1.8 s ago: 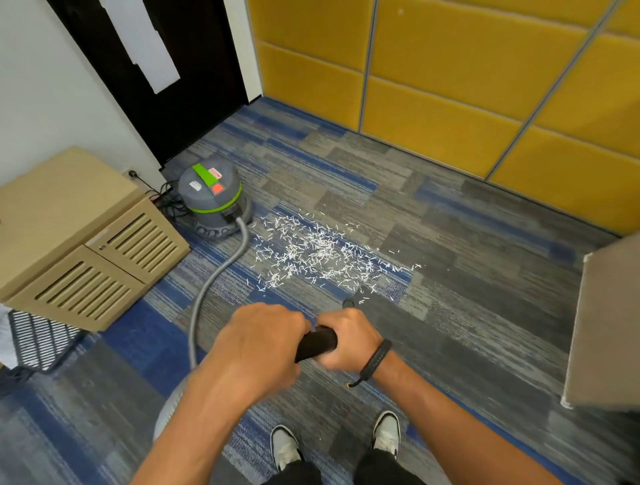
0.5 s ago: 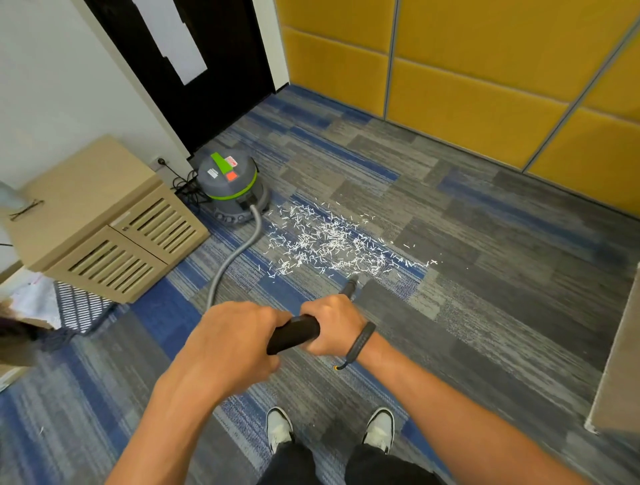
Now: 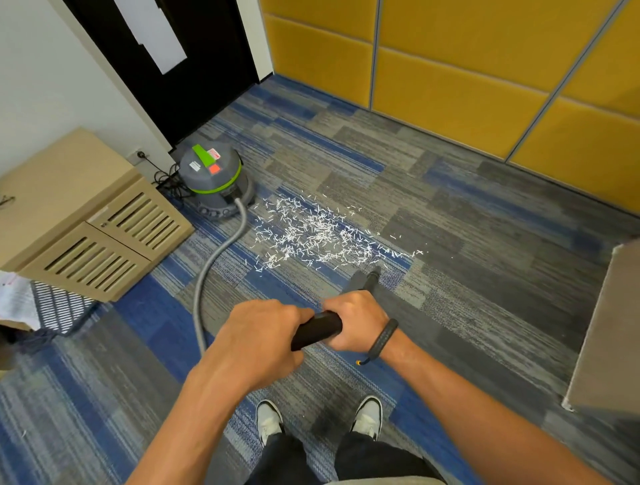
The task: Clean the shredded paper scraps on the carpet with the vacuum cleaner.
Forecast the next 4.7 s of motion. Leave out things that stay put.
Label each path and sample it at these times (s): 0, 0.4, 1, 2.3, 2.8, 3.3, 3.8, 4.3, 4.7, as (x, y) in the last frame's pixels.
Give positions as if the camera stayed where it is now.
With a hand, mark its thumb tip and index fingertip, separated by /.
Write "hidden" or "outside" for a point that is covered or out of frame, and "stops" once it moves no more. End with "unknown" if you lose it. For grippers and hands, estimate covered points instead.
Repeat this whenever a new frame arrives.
black vacuum wand with grey hose: (324, 325) (344, 315) (293, 320) (398, 304) (444, 285) (424, 274) (429, 280) (470, 289) (473, 286)
left hand: (300, 347)/(311, 322) (321, 325)/(335, 305) (271, 337)/(282, 314) (385, 315)/(390, 292) (432, 288)/(438, 269) (412, 280)/(417, 261) (406, 281)/(423, 264) (449, 288)/(471, 273) (453, 286)/(474, 273)
right hand: (320, 326)/(330, 323) (339, 319)/(348, 315) (295, 327)/(301, 318) (392, 313)/(397, 307) (437, 289)/(442, 291) (419, 283)/(421, 277) (423, 289)/(426, 283) (465, 292)/(472, 297) (468, 296)/(475, 295)

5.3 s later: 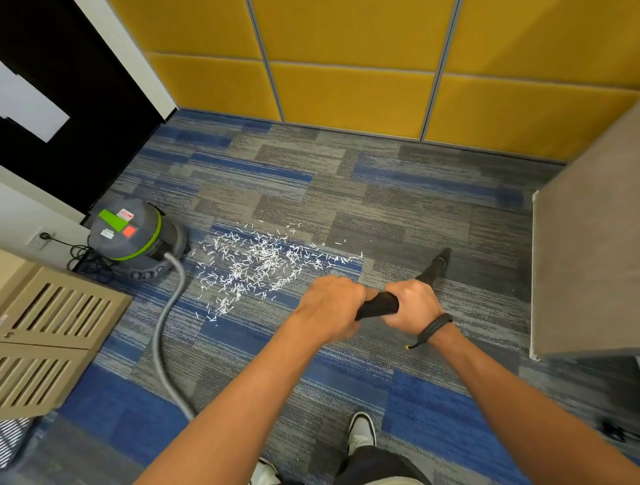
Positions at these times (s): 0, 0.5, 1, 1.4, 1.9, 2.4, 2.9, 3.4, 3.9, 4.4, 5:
black vacuum wand with grey hose: (383, 304) (373, 316) (365, 311) (364, 315) (360, 311) (333, 316) (294, 326) (274, 328) (255, 343) (234, 353) (227, 360)
left hand: (359, 311)/(381, 289) (351, 326)/(376, 299) (346, 324)/(368, 290) (343, 330)/(366, 294) (339, 327)/(360, 295) (314, 334)/(329, 303) (268, 347)/(283, 317) (253, 353)/(263, 321) (221, 366)/(242, 331) (204, 380)/(217, 346) (192, 386)/(208, 349)
right hand: (384, 310)/(392, 309) (373, 320)/(384, 319) (368, 313)/(375, 312) (368, 319)/(374, 317) (365, 316)/(369, 313) (337, 319)/(340, 316) (298, 328)/(303, 324) (279, 331)/(282, 328) (258, 346)/(267, 341) (245, 354)/(249, 349) (238, 360)/(245, 354)

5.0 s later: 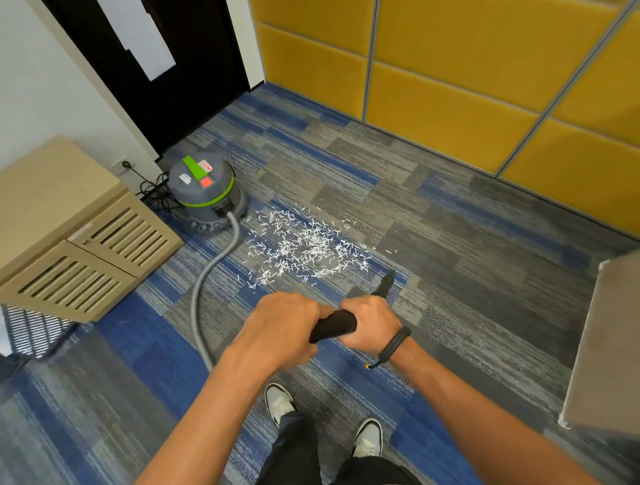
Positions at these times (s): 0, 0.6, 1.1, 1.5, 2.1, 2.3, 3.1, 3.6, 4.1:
black vacuum wand with grey hose: (339, 323) (343, 302) (328, 313) (357, 327) (335, 329) (328, 332) (295, 360) (247, 373) (214, 390)
left hand: (319, 335)/(337, 307) (324, 320)/(338, 296) (306, 329)/(319, 306) (341, 348)/(353, 320) (317, 352)/(331, 319) (312, 357)/(323, 324) (269, 385)/(285, 350) (221, 405)/(239, 361) (190, 432)/(211, 368)
right hand: (337, 327)/(346, 324) (347, 306)/(349, 306) (330, 313)/(333, 315) (365, 328)/(358, 327) (338, 330)/(340, 328) (331, 333)/(334, 330) (301, 358)/(306, 354) (255, 371)/(259, 363) (226, 387)/(230, 378)

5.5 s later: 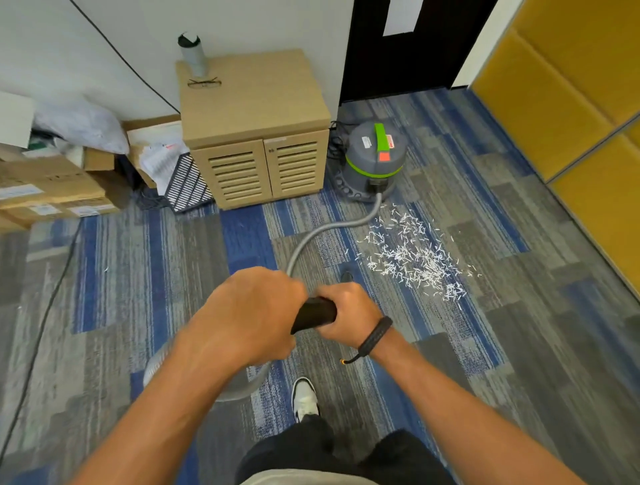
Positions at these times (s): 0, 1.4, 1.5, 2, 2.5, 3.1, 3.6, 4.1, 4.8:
black vacuum wand with grey hose: (318, 311) (364, 311) (375, 313) (393, 315) (378, 293) (424, 305) (484, 310) (533, 322) (564, 348)
left hand: (292, 323)/(296, 306) (346, 322)/(348, 303) (356, 324)/(360, 305) (379, 327)/(386, 305) (368, 307)/(373, 286) (413, 314)/(417, 294) (478, 318)/(483, 302) (534, 334)/(541, 317) (572, 366)/(581, 341)
right hand: (313, 315)/(319, 311) (357, 313)/(362, 312) (367, 313)/(374, 314) (386, 317)/(393, 316) (374, 301)/(378, 294) (416, 309)/(422, 307) (466, 314)/(476, 313) (511, 327)/(522, 325) (550, 345)/(548, 346)

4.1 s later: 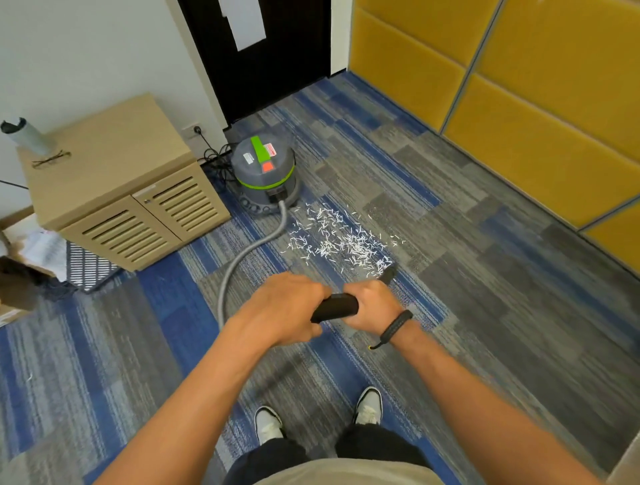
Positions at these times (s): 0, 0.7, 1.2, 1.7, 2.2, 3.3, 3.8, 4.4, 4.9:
black vacuum wand with grey hose: (341, 305) (363, 323) (348, 340) (298, 327) (270, 332) (230, 335) (191, 332) (189, 319) (207, 296)
left hand: (324, 323)/(328, 304) (351, 345)/(360, 316) (337, 362)/(351, 327) (279, 352)/(287, 323) (239, 358)/(243, 336) (193, 356)/(199, 338) (147, 355)/(151, 342) (144, 340)/(149, 326) (168, 314)/(170, 303)
right hand: (342, 312)/(347, 307) (362, 322)/(366, 321) (352, 342)/(358, 338) (301, 328)/(307, 323) (270, 332)/(279, 330) (239, 334)/(244, 332) (198, 334)/(208, 329) (195, 320)/(203, 317) (215, 302)/(218, 298)

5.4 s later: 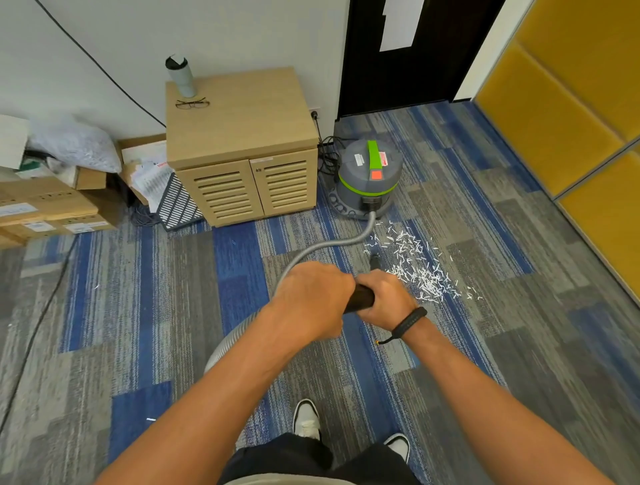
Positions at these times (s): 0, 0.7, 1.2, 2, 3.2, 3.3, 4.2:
black vacuum wand with grey hose: (361, 297) (364, 317) (369, 334) (399, 349) (435, 352) (425, 346) (487, 342)
left hand: (338, 307)/(341, 290) (340, 328)/(344, 310) (339, 345)/(343, 330) (366, 357)/(370, 350) (406, 346)/(421, 341) (395, 342)/(410, 336) (462, 339)/(478, 326)
right hand: (355, 301)/(358, 299) (359, 316)/(363, 317) (361, 333)/(364, 332) (383, 347)/(386, 348) (419, 348)/(423, 350) (410, 344)/(414, 345) (476, 344)/(476, 343)

